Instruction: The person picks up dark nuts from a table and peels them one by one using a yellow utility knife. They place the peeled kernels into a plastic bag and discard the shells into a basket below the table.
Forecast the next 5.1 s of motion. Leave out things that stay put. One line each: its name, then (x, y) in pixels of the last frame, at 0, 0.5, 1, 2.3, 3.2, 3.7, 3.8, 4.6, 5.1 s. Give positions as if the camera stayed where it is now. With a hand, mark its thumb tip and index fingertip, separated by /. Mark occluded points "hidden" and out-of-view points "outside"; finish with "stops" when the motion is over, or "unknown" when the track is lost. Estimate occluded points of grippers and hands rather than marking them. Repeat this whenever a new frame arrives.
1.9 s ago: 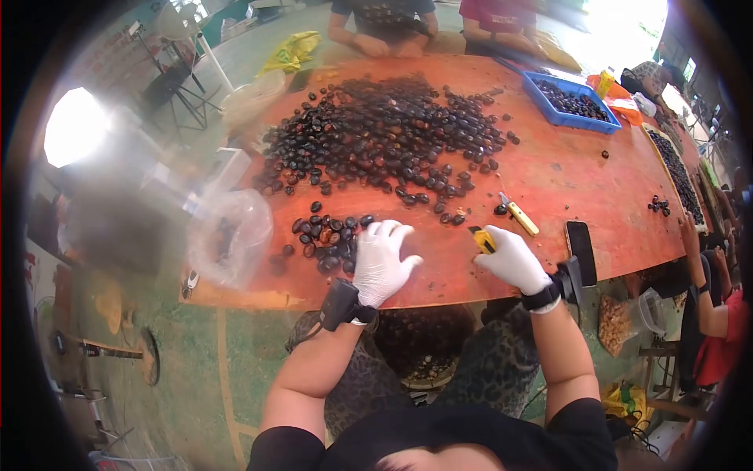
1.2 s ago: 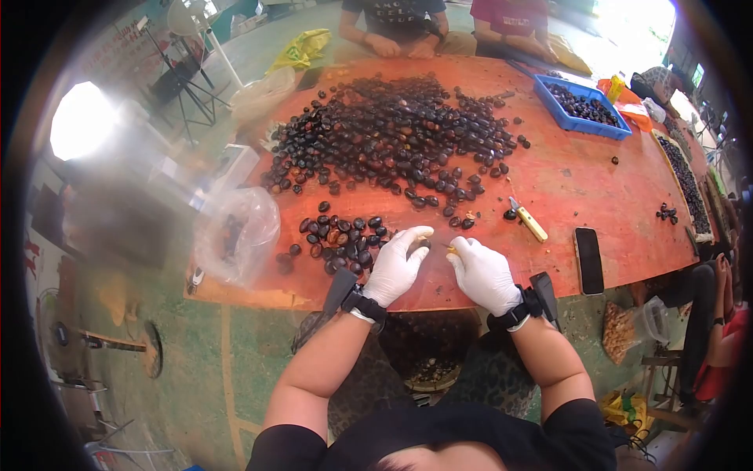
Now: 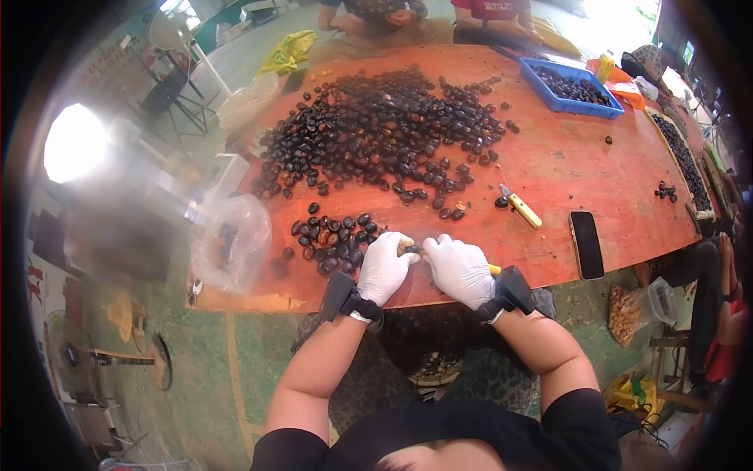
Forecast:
yellow utility knife: (468, 260) (475, 261) (484, 256) (478, 264) (483, 260) (482, 260) (482, 261) (467, 258) (464, 258)
dark nut: (406, 198) (408, 196) (415, 243) (399, 251) hidden hidden hidden hidden hidden
dark nut: (438, 204) (438, 204) (438, 204) (438, 204) (431, 199) (425, 221) (416, 228) (416, 243) (414, 244)
left hand: (414, 258)/(407, 245) (410, 206)/(402, 189) (413, 252)/(416, 236) (405, 261)/(397, 247) (429, 209)/(425, 197) (424, 226)/(426, 216) (414, 234)/(416, 223) (414, 255)/(415, 240) (415, 253)/(410, 241)
right hand: (432, 258)/(435, 253) (435, 255)/(444, 248) (448, 244)/(457, 240) (442, 260)/(447, 255) (446, 253)/(453, 247) (448, 253)/(454, 248) (447, 254)/(453, 249) (430, 255)/(435, 249) (429, 255)/(434, 250)

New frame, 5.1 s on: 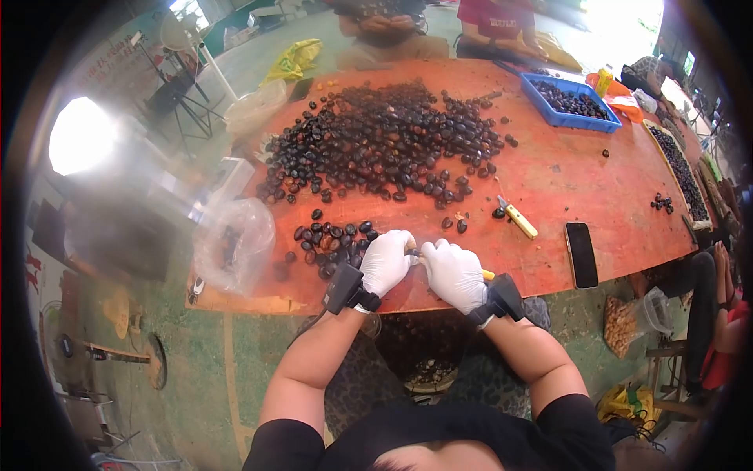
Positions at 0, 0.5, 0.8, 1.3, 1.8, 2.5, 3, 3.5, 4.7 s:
yellow utility knife: (461, 266) (487, 265) (489, 266) (476, 264) (474, 266) (466, 250) (483, 264) (469, 260) (508, 234)
dark nut: (446, 223) (446, 223) (439, 224) (421, 248) (418, 250) (390, 234) (390, 234) hidden hidden
dark nut: (461, 225) (461, 225) (461, 225) (461, 225) (461, 225) (435, 242) (426, 248) (419, 249) hidden
left hand: (414, 260)/(409, 248) (430, 237)/(428, 218) (438, 229)/(443, 212) (421, 256)/(426, 243) (417, 257)/(420, 246) (440, 255)/(440, 231) (426, 259)/(431, 246) (417, 258)/(420, 245) (417, 255)/(413, 235)
right hand: (427, 262)/(432, 257) (455, 254)/(462, 250) (457, 255)/(462, 250) (440, 258)/(448, 253) (439, 259)/(447, 253) (436, 245)/(447, 242) (448, 256)/(457, 252) (430, 257)/(438, 252) (482, 223)/(491, 214)

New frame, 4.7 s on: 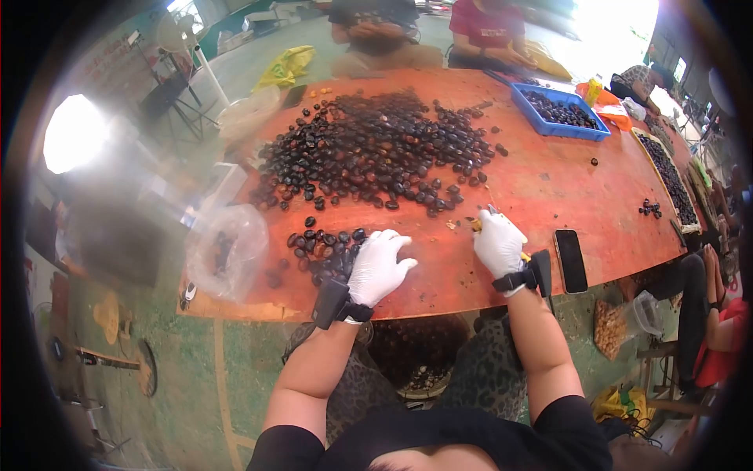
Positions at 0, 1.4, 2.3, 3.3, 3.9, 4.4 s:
yellow utility knife: (499, 241) (468, 271) (480, 276) (472, 253) (479, 263) (461, 266)
dark nut: (482, 217) (415, 260) (406, 259) hidden hidden hidden
dark nut: (392, 205) (392, 205) (394, 207) (416, 246) hidden hidden
left hand: (410, 262)/(406, 243) (415, 272)/(410, 258) (393, 215)/(388, 202) (417, 257)/(414, 243) (410, 261)/(410, 248) (311, 247)/(296, 223)
right hand: (474, 231)/(482, 222) (428, 266)/(433, 262) (437, 268)/(443, 264) (436, 256)/(440, 251) (441, 258)/(450, 250) (354, 284)/(357, 226)

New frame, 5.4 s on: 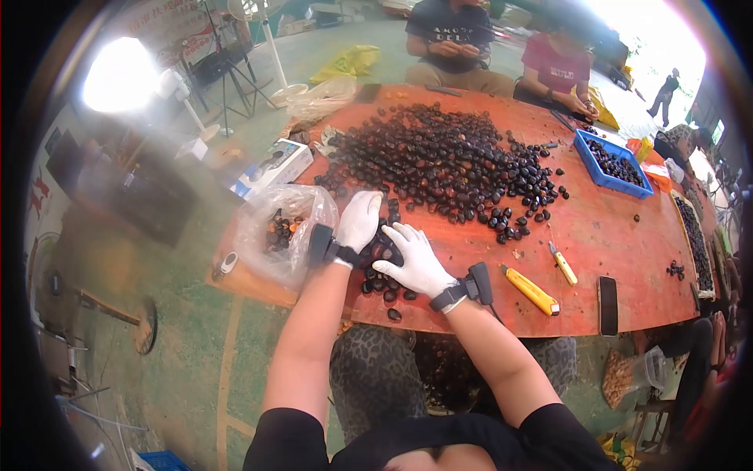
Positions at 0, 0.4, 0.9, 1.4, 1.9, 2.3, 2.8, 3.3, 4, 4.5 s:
yellow utility knife: (531, 291) (531, 291) (531, 291) (543, 289) (547, 273) (541, 290) (538, 286) (543, 289) (539, 294) (539, 294)
dark nut: hidden hidden hidden (467, 218) (472, 267) (482, 280) (487, 281) (487, 282) (455, 256) (455, 256)
dark nut: hidden hidden hidden (409, 200) (409, 200) (409, 200) (409, 200) (409, 200) (409, 200) (435, 227)
left hand: (377, 197)/(378, 193) (394, 196)/(400, 185) (438, 211)/(440, 204) (466, 225)/(464, 214) (467, 279)/(466, 266) (470, 294)/(479, 279) (474, 296)/(477, 281) (476, 296)/(472, 283) (426, 241)/(425, 228) (408, 197)/(412, 187)
right hand: (375, 268)/(386, 228) (418, 260)/(430, 223) (491, 288)/(512, 253) (512, 284)/(518, 266) (511, 269)/(515, 249) (498, 298)/(505, 286) (491, 301)/(499, 294) (493, 297)/(502, 293) stops

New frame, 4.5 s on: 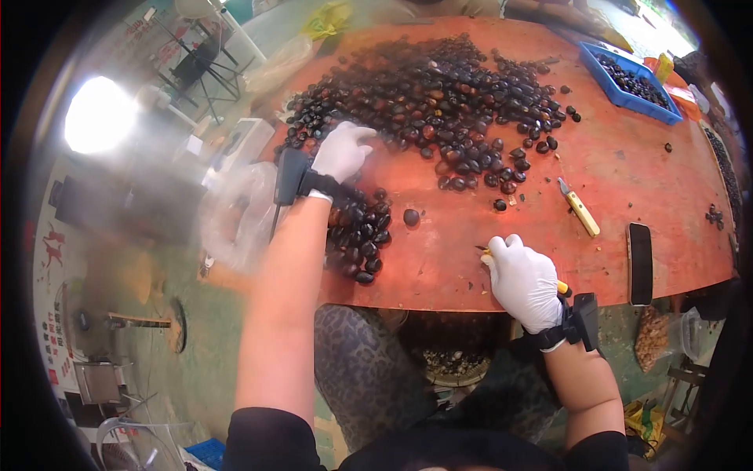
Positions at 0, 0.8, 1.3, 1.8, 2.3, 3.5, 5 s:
yellow utility knife: (526, 271) (541, 270) (525, 264) (524, 268) (538, 229) (521, 323) (533, 265)
dark nut: (401, 177) (465, 235) (463, 241) (463, 241) hidden hidden hidden
dark nut: (500, 205) (500, 205) (500, 205) (500, 205) hidden (453, 233) (457, 252)
left hand: (366, 147)/(370, 134) (466, 247)/(472, 231) (463, 252)/(466, 235) (465, 252)/(459, 237) (434, 239)/(435, 209) (451, 240)/(461, 227) (455, 264)/(456, 247)
right hand: (486, 259)/(498, 256) (502, 255)/(513, 252) (483, 255)/(488, 251) (485, 256)/(490, 252) (501, 216)/(504, 205) (489, 332)/(469, 302) (488, 263)/(492, 256)

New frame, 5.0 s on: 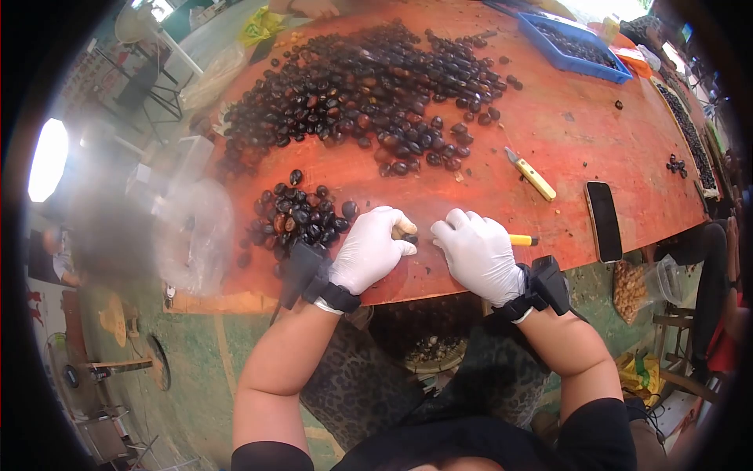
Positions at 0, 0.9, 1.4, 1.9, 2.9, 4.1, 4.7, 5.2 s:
dark nut: (386, 170) (386, 170) (410, 222) (410, 231) hidden hidden hidden hidden
dark nut: (400, 167) (400, 167) (400, 167) (400, 167) (399, 170) (414, 225) hidden hidden
left hand: (409, 250)/(406, 234) (382, 197)/(371, 179) (411, 234)/(413, 216) (407, 241)/(408, 223) (405, 176)/(398, 159) (415, 238)/(408, 220) (386, 190)/(373, 171) (411, 211)/(408, 193)
right hand: (442, 244)/(445, 237) (448, 236)/(453, 229) (448, 230)/(453, 225) (438, 236)/(438, 229) (448, 234)/(455, 231) (434, 234)/(437, 229) (447, 226)/(456, 218) (448, 224)/(457, 215)

